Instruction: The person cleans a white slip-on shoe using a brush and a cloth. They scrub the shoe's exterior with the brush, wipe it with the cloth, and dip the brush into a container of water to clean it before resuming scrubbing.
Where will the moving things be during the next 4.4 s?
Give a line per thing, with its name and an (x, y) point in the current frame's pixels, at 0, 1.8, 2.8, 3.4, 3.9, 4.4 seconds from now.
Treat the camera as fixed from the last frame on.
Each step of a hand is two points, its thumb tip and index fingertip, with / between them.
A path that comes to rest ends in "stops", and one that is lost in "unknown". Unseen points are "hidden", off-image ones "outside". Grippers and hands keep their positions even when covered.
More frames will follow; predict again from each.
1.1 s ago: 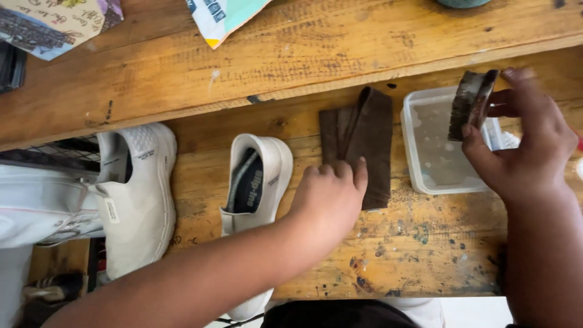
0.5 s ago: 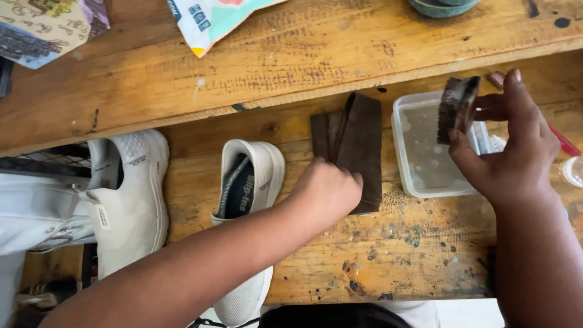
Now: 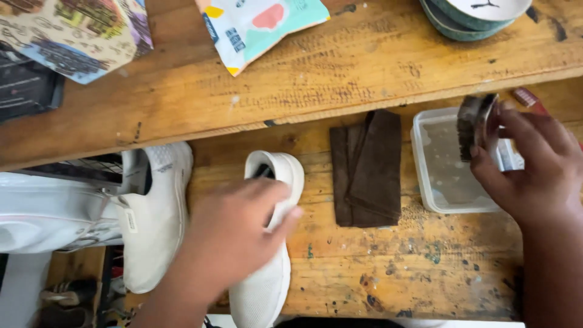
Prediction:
dark wooden shoe brush: (478, 126) (524, 139) (486, 125) (490, 123) (508, 150) (510, 140)
left hand: (296, 211)/(289, 202) (250, 201)/(243, 191) (257, 202)/(251, 191) (258, 202)/(253, 191) (262, 203)/(260, 194) (267, 209)/(263, 197)
right hand: (482, 146)/(514, 102) (527, 159)/(515, 152) (488, 140)/(538, 100) (491, 139)/(530, 104) (507, 169)/(555, 138) (488, 162)/(528, 136)

